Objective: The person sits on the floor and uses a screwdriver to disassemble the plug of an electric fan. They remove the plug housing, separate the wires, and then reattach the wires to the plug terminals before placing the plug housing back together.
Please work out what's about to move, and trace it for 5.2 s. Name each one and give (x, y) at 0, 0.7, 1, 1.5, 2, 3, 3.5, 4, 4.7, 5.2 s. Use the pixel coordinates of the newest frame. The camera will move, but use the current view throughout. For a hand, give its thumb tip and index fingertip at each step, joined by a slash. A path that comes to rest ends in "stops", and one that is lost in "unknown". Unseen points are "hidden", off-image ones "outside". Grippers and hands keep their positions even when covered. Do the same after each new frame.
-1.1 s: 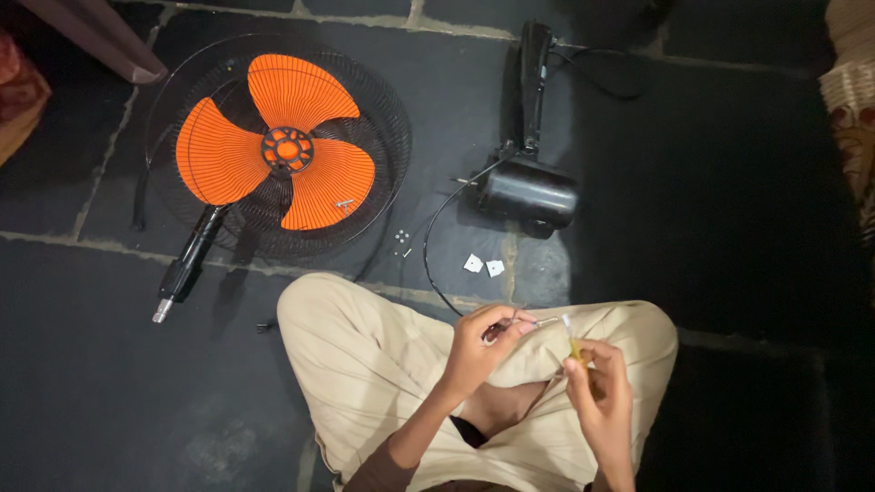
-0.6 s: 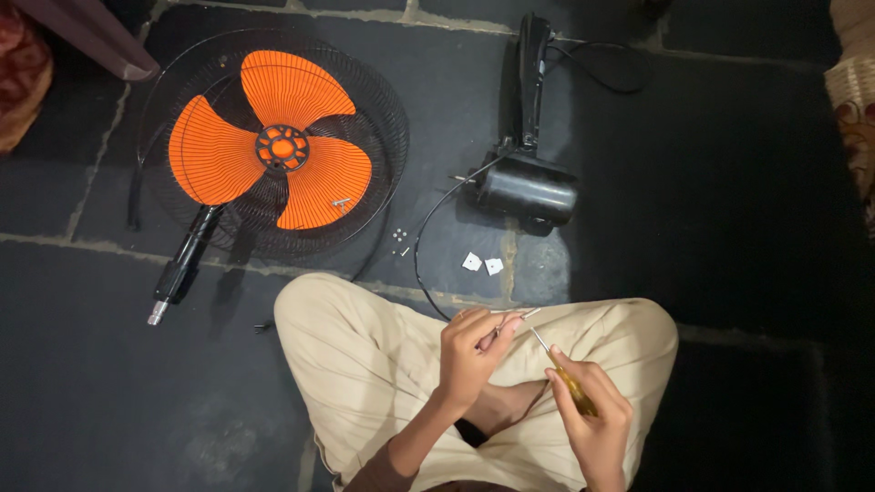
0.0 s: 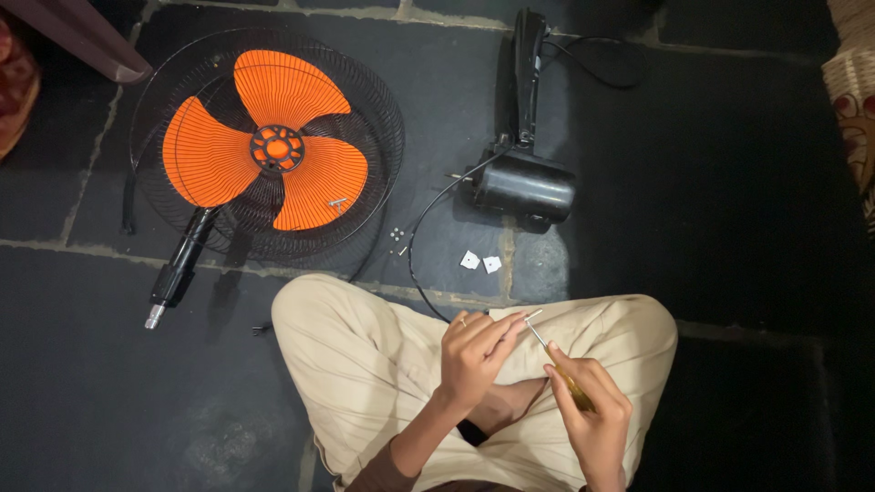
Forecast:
yellow-handled screwdriver: (563, 374) (577, 351) (562, 345) (579, 335) (569, 346) (569, 334) (574, 343) (573, 332) stops
black power cord end with metal plug pins: (509, 325) (488, 311) (504, 306) (532, 281) (512, 293) stops
left hand: (522, 324)/(521, 313) (491, 314)/(496, 310) (503, 307)/(517, 311) (535, 275)/(546, 276) (530, 292)/(536, 291) (526, 294)/(537, 296) (528, 296)/(539, 298) stops
right hand: (550, 372)/(554, 344) (571, 358)/(570, 338) (559, 355)/(551, 333) (577, 347)/(577, 322) (557, 349)/(563, 317) (562, 345)/(564, 319) (558, 343)/(561, 319) (567, 337)/(565, 306) (572, 346)/(562, 315) (576, 347)/(571, 320)

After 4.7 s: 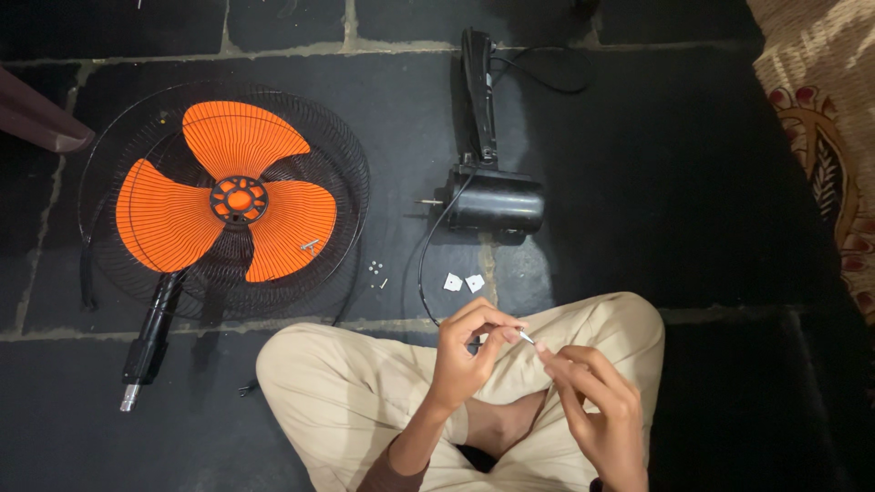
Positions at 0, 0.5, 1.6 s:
right hand: (555, 377)/(540, 347) (559, 376)/(551, 348) (559, 376)/(564, 355)

